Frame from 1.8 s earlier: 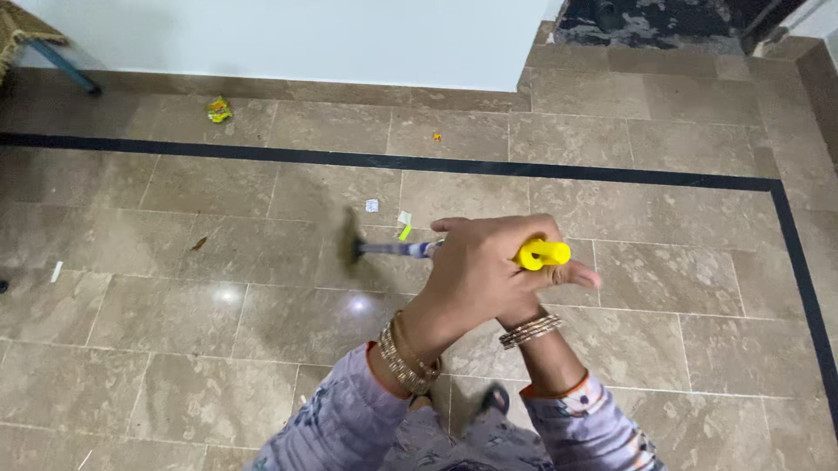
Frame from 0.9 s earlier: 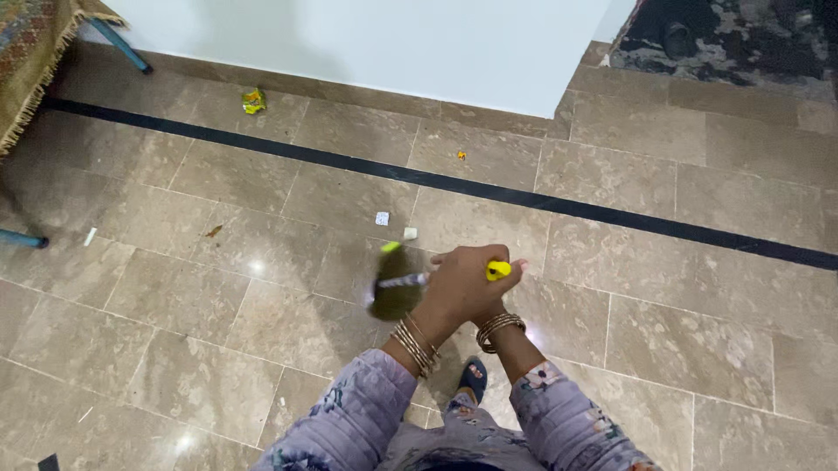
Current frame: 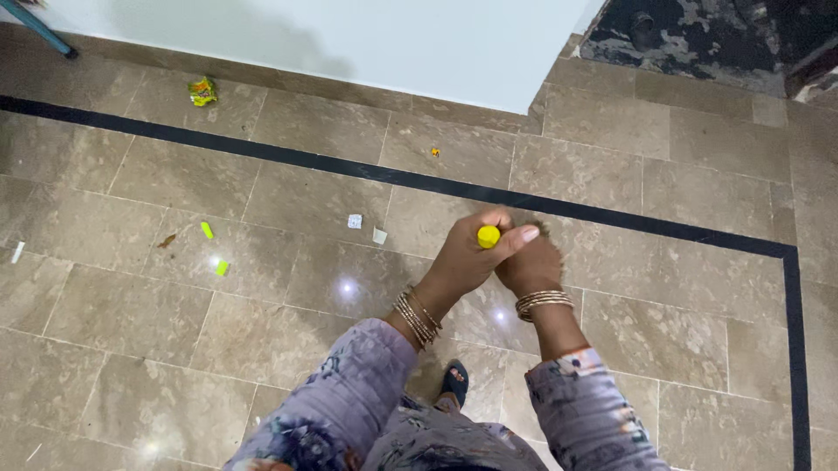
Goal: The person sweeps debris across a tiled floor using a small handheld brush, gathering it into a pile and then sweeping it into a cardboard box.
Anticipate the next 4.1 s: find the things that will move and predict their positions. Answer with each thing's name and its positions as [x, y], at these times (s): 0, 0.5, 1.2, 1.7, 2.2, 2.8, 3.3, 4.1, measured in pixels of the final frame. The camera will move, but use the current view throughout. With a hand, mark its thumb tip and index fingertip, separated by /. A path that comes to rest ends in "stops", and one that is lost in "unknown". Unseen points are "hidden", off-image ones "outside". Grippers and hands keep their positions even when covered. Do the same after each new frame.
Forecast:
broom with yellow-tipped patterned handle: [488, 237] [311, 208] [436, 136] [418, 165] [457, 22] [517, 73] [335, 21] [529, 10]
left hand: [531, 233]/[500, 246] [420, 192]/[401, 192] [464, 107]/[437, 135] [509, 171]/[493, 177] outside/[563, 21] [511, 71]/[496, 86] [392, 16]/[383, 23] outside
right hand: [497, 248]/[506, 239] [359, 200]/[340, 200] [435, 166]/[443, 156] [450, 181]/[432, 180] [463, 61]/[459, 65] [484, 110]/[487, 111] [358, 68]/[347, 60] [451, 45]/[459, 55]

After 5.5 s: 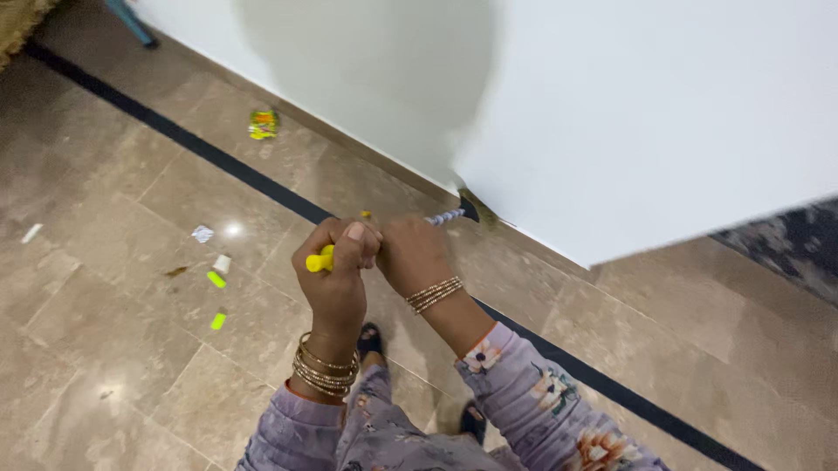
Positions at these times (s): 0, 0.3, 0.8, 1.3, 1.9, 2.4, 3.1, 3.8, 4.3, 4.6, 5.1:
broom with yellow-tipped patterned handle: [441, 218] [293, 137] [194, 116] [467, 290] [514, 271] [400, 236] [426, 236] [235, 176] [509, 354] [561, 371] [322, 365]
left hand: [354, 229]/[359, 253] [220, 157]/[228, 178] [176, 148]/[169, 176] [357, 240]/[338, 275] [497, 296]/[484, 312] [399, 285]/[391, 307] [358, 236]/[356, 258] [286, 208]/[273, 226] [480, 392]/[458, 416] [549, 409]/[529, 421] [399, 415]/[387, 416]
right hand: [378, 245]/[390, 253] [260, 182]/[269, 180] [180, 175]/[194, 171] [369, 269]/[381, 275] [475, 290]/[481, 290] [367, 278]/[375, 275] [375, 257]/[382, 256] [262, 230]/[260, 216] [443, 355]/[453, 352] [517, 373]/[521, 366] [363, 376]/[348, 361]

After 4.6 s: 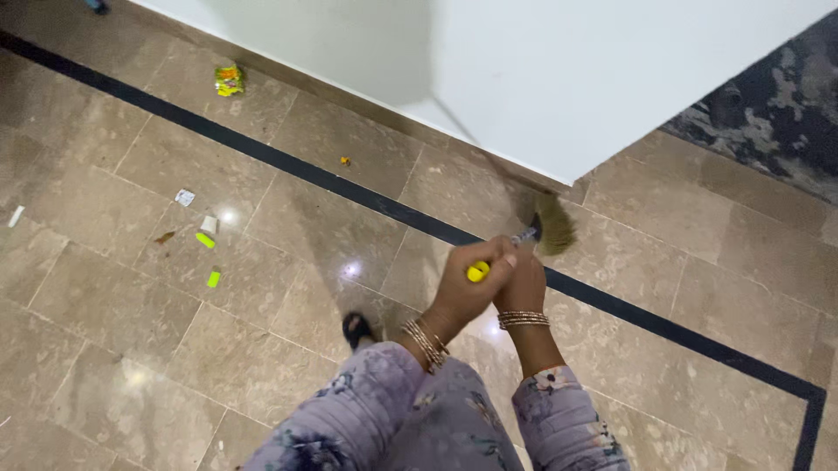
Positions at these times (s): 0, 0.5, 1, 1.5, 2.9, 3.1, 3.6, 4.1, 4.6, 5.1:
broom with yellow-tipped patterned handle: [524, 237] [295, 255] [224, 331] [273, 365] outside outside outside outside outside outside
left hand: [508, 259]/[492, 275] [368, 282]/[357, 284] [232, 469]/outside [247, 405]/[237, 416] outside outside outside outside outside outside
right hand: [488, 255]/[492, 250] [342, 273]/[325, 262] [251, 353]/[258, 330] [296, 355]/[291, 350] outside outside outside outside/[184, 444] outside [167, 441]/[189, 421]

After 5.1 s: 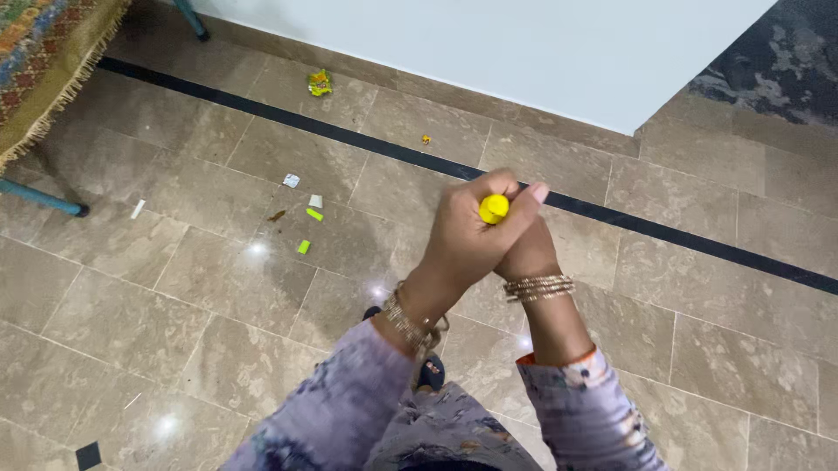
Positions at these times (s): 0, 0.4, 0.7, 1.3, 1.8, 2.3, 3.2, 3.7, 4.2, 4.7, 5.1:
broom with yellow-tipped patterned handle: [494, 209] [444, 229] [313, 204] [340, 89] [430, 99] [383, 3] [527, 36] [351, 83] [209, 78] [236, 42] [172, 115]
long neon green piece: [314, 215] [314, 215] [272, 168] [199, 212] stops
printed white paper scrap: [291, 181] [291, 181] [291, 181] [291, 181] [291, 181] [291, 181] [291, 181] [291, 181] [139, 105] [199, 213] [199, 213]
plain white paper scrap: [316, 200] [316, 200] [316, 200] [316, 200] [316, 200] [316, 200] [316, 200] [316, 200] [157, 111] [218, 218] [218, 218]
small brown scrap: [276, 216] [276, 216] [276, 216] [276, 216] [276, 216] [276, 216] [276, 216] [276, 216] [276, 216] [276, 216] [136, 120]
left hand: [540, 196]/[505, 222] [462, 211]/[447, 222] [401, 180]/[388, 186] [434, 25]/[408, 54] [443, 59]/[430, 74] outside outside/[539, 5] [405, 22]/[394, 34] outside outside [243, 11]/[238, 17]
right hand: [478, 232]/[488, 219] [434, 247]/[440, 241] [361, 199]/[352, 200] [394, 102]/[399, 94] [414, 143]/[416, 124] [405, 26]/[401, 30] [517, 79]/[519, 72] [382, 72]/[368, 76] [266, 100]/[258, 78] [268, 98]/[267, 86] [232, 113]/[227, 93]

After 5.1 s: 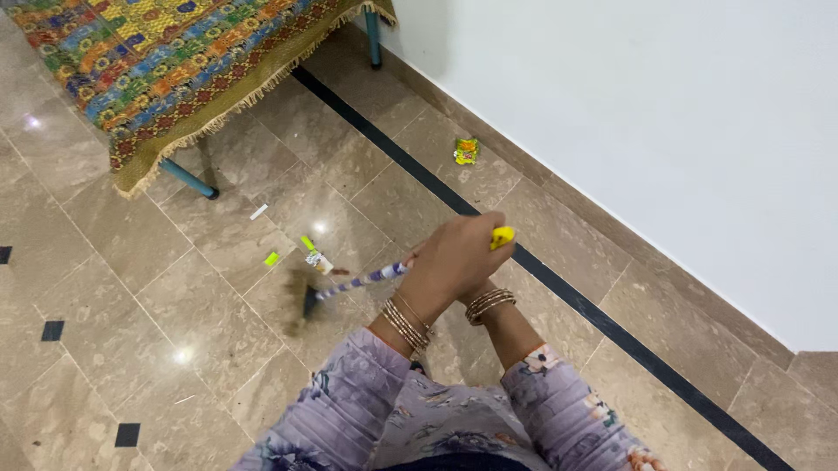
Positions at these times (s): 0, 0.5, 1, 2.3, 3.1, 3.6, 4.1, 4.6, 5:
broom with yellow-tipped patterned handle: [375, 276] [606, 183] [616, 141] [499, 109] [358, 168] [491, 22] [538, 10] [424, 91] outside
yellow-green snack wrapper: [466, 152] [466, 152] [466, 152] [466, 152] [466, 152] [466, 152] [466, 152] [362, 113] [334, 77]
left hand: [514, 237]/[499, 230] [677, 174]/[630, 190] [672, 104]/[647, 130] [622, 34]/[590, 64] [480, 112]/[467, 111] outside/[508, 8] outside [494, 6]/[484, 22] outside
right hand: [422, 267]/[424, 239] [546, 220]/[560, 187] [604, 174]/[608, 173] [528, 123]/[534, 104] [408, 153]/[388, 165] [469, 77]/[471, 54] [524, 58]/[524, 51] [468, 72]/[437, 86] outside

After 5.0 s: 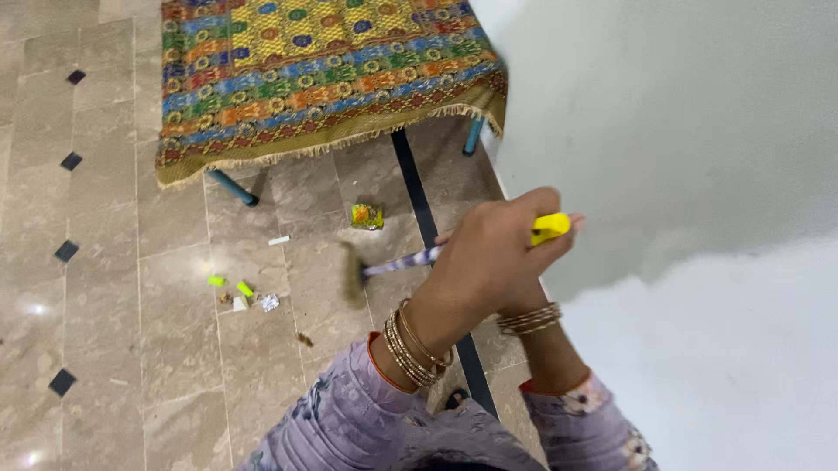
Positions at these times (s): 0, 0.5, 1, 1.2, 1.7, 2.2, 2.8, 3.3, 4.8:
broom with yellow-tipped patterned handle: [411, 260] [472, 236] [386, 184] [440, 149] [501, 183] [476, 134] [411, 119] [420, 107] [388, 168]
yellow-green snack wrapper: [367, 217] [367, 217] [313, 167] [318, 193] stops
left hand: [575, 229]/[545, 231] [496, 215]/[476, 228] [506, 190]/[477, 199] [532, 160]/[506, 174] [543, 186]/[533, 186] [531, 178]/[515, 180] [477, 166]/[472, 163] [441, 132]/[434, 135] [443, 156]/[435, 166]
right hand: [523, 223]/[466, 216] [474, 249]/[479, 248] [474, 189]/[430, 205] [482, 166]/[449, 170] [487, 213]/[478, 210] [468, 183]/[467, 169] [425, 165]/[419, 157] [427, 146]/[423, 141] [402, 197]/[397, 193]

